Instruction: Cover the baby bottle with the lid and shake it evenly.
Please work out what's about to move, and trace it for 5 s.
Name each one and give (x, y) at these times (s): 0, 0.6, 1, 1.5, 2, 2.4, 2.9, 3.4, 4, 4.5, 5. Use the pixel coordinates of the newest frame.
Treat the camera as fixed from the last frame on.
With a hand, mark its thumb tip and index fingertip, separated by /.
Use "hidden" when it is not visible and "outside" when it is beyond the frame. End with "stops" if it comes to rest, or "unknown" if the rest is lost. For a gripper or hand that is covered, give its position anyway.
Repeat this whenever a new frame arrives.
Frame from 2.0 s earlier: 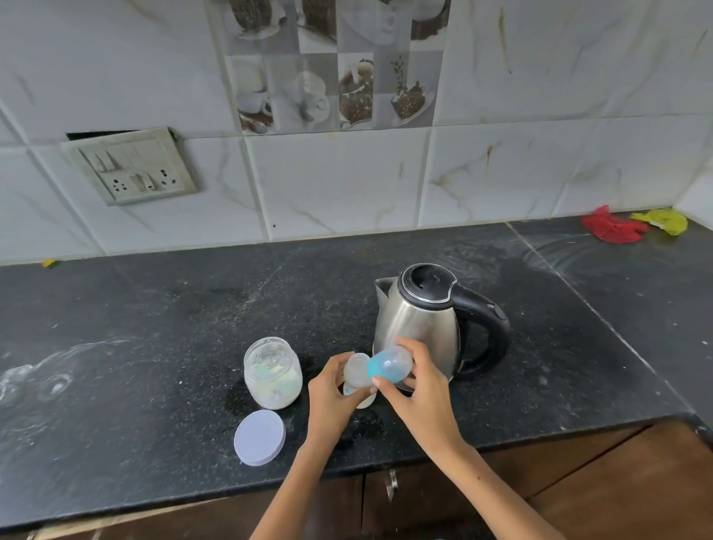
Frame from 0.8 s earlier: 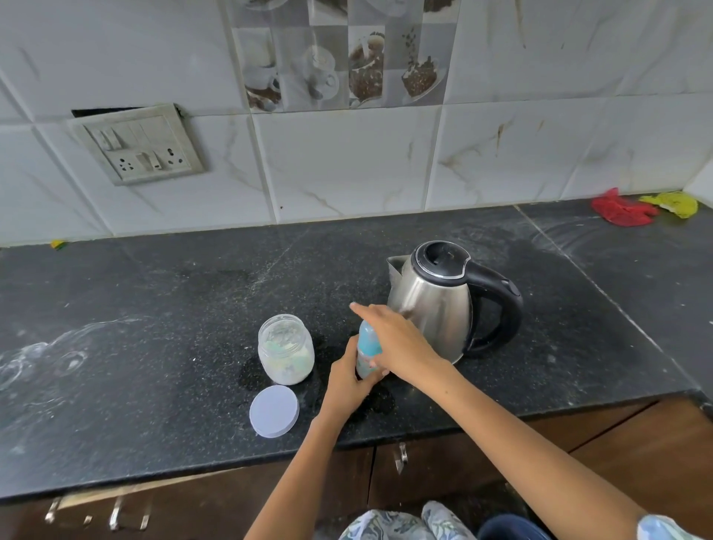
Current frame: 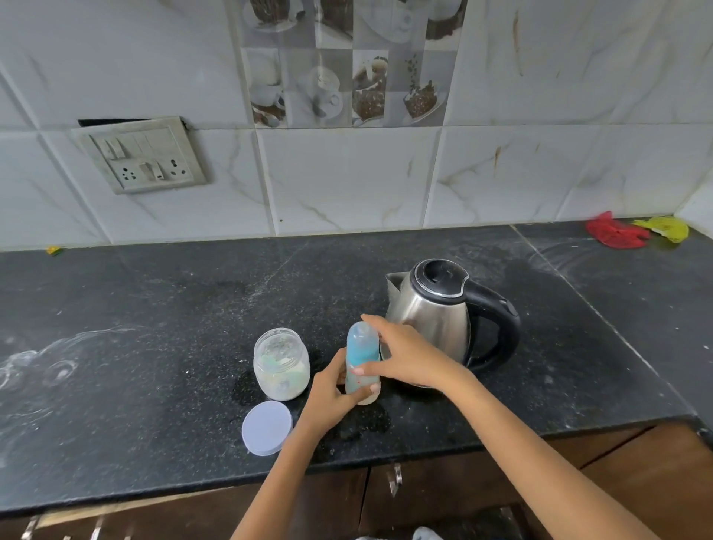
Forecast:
clear printed baby bottle: (362, 382) (366, 356) (361, 348) (378, 345) (356, 339) (330, 348) (347, 358) (353, 371) (349, 385) (351, 395) (380, 395)
blue and clear bottle cap: (363, 343) (357, 302) (362, 292) (380, 295) (378, 289) (359, 291) (375, 303) (377, 311) (368, 317) (371, 332) (392, 334)
left hand: (377, 382)/(367, 349) (370, 361)/(376, 332) (368, 351)/(356, 305) (362, 373)/(361, 349) (378, 424)/(369, 418) (371, 431)/(364, 424) (366, 422)/(360, 386) (370, 428)/(363, 398) (373, 434)/(366, 402) (373, 442)/(367, 409) (367, 425)/(363, 403)
right hand: (354, 365)/(360, 323) (365, 325)/(353, 291) (362, 324)/(361, 276) (394, 304)/(375, 293) (365, 325)/(368, 283) (348, 320)/(367, 273) (357, 349)/(380, 288) (361, 368)/(383, 300) (365, 365)/(387, 299) (364, 371)/(383, 311) (374, 353)/(362, 345)

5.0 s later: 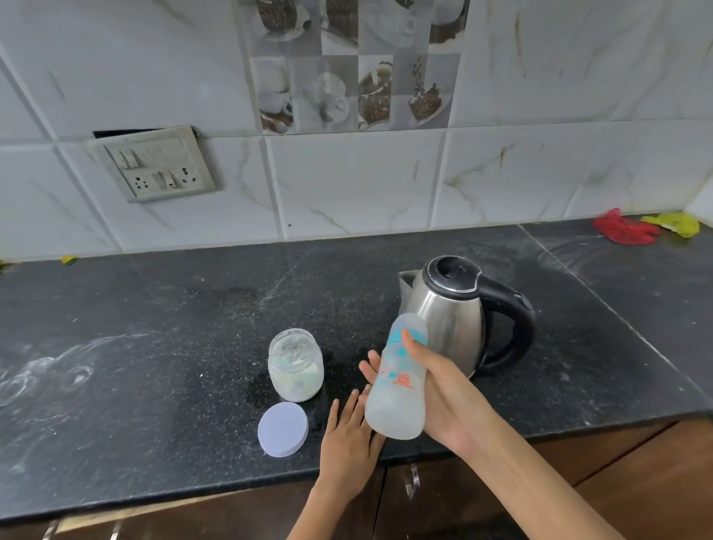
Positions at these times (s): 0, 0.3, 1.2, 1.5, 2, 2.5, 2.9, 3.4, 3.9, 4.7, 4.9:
clear printed baby bottle: (399, 390) (388, 369) (388, 349) (387, 349) (381, 372) (361, 394) (364, 390) (392, 377) (389, 363) (370, 397) (367, 385)
blue and clear bottle cap: (409, 328) (405, 316) (423, 305) (428, 305) (412, 318) (388, 333) (383, 327) (413, 321) (421, 312) (397, 334) (401, 326)
right hand: (392, 347)/(378, 340) (399, 344)/(401, 306) (389, 365)/(418, 299) (398, 355)/(428, 296) (395, 359)/(430, 298) (372, 378)/(408, 309) (366, 386)/(379, 329) (397, 362)/(392, 329) (393, 365)/(419, 302) (372, 392)/(409, 314) (375, 384)/(412, 311)

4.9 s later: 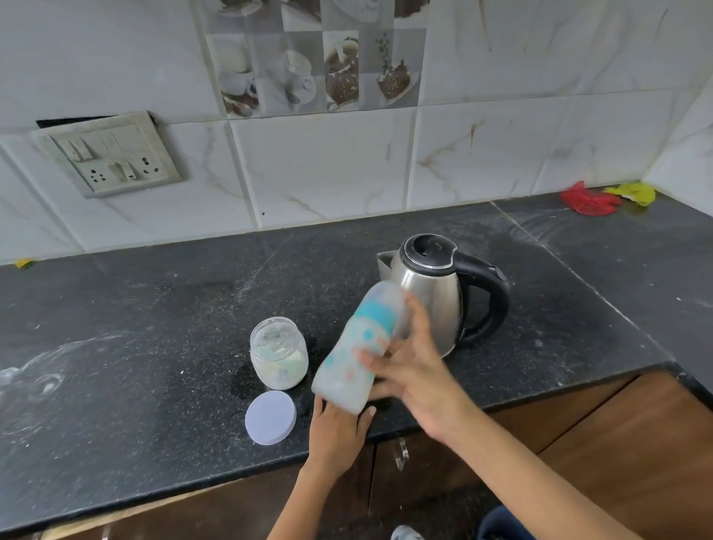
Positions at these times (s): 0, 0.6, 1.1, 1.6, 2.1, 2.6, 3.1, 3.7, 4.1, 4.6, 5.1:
clear printed baby bottle: (351, 365) (371, 346) (366, 363) (357, 373) (363, 375) (367, 352) (377, 382) (377, 334) (369, 328) (330, 395) (369, 332)
blue and clear bottle cap: (381, 305) (402, 292) (389, 305) (384, 314) (389, 315) (402, 301) (389, 316) (404, 363) (413, 301) (353, 331) (410, 296)
left hand: (372, 404)/(361, 374) (371, 414)/(365, 380) (369, 406)/(361, 377) (367, 407)/(356, 378) (367, 407)/(357, 378) (370, 409)/(359, 376) (366, 410)/(363, 389) (370, 404)/(360, 370) (369, 403)/(360, 370) (369, 410)/(360, 387) (369, 405)/(359, 375)
right hand: (358, 364)/(391, 290) (377, 339)/(408, 280) (375, 344)/(400, 286) (361, 361)/(392, 300) (371, 353)/(402, 294) (374, 338)/(400, 295) (386, 345)/(364, 331) (391, 321)/(388, 321) (373, 323)/(408, 283) (336, 371)/(362, 309) (366, 335)/(390, 290)

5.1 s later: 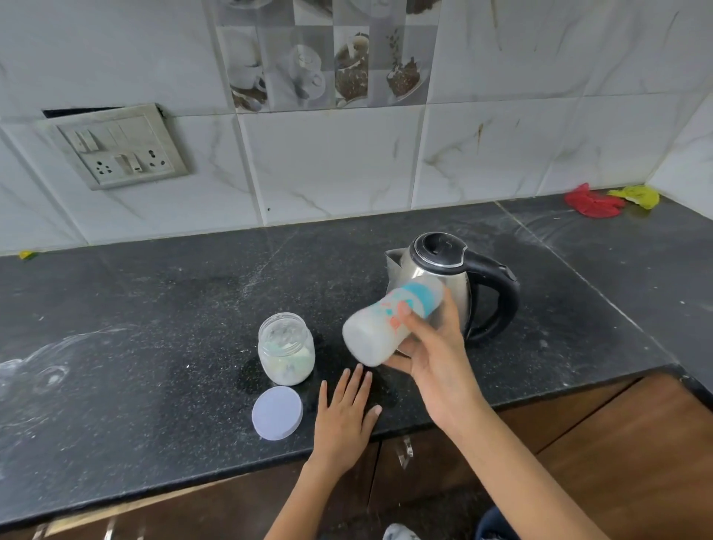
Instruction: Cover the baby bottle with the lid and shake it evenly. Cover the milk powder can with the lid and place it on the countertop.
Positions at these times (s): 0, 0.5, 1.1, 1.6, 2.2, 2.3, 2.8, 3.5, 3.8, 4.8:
clear printed baby bottle: (381, 328) (358, 385) (356, 372) (353, 384) (398, 360) (404, 373) (394, 378) (395, 384) stops
blue and clear bottle cap: (423, 294) (383, 320) (391, 314) (384, 323) (417, 317) (411, 338) (400, 350) stops
round lavender jar lid: (276, 413) (276, 413) (276, 413) (276, 413) (276, 413) (276, 413) (276, 413) (280, 410) (280, 410) (300, 326)
left hand: (375, 402)/(366, 372) (374, 407)/(365, 379) (376, 403)/(367, 375) (375, 402)/(365, 372) (375, 401)/(366, 366) (375, 401)/(366, 365) (375, 401)/(366, 366) (302, 415)/(264, 397) (305, 423)/(261, 395) (314, 354)/(274, 323)
right hand: (380, 332)/(403, 287) (364, 364)/(391, 302) (364, 359)/(395, 298) (375, 349)/(401, 298) (390, 365)/(419, 315) (392, 377)/(416, 329) (386, 388)/(409, 339) (342, 383)/(341, 375) (332, 394)/(331, 382) (292, 352)/(293, 298)

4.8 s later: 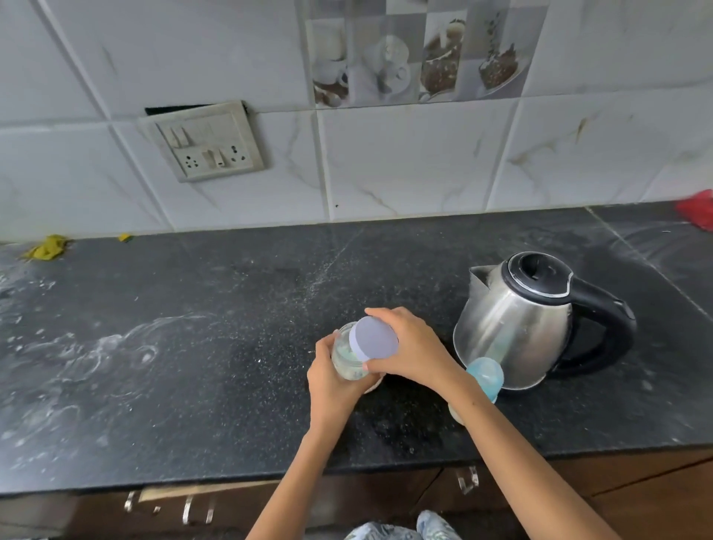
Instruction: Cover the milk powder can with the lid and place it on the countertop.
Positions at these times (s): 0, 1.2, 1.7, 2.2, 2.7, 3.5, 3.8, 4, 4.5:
round lavender jar lid: (373, 340) (359, 350) (359, 351) (365, 342) (358, 355) stops
left hand: (389, 372)/(348, 334) (385, 383)/(347, 349) stops
right hand: (365, 367)/(367, 309) (349, 376)/(349, 328) (353, 380)/(350, 326) (360, 375)/(343, 321) (364, 376)/(341, 338) (340, 365)/(384, 339) (342, 376)/(362, 331) (338, 349)/(388, 338) (347, 377)/(352, 320)

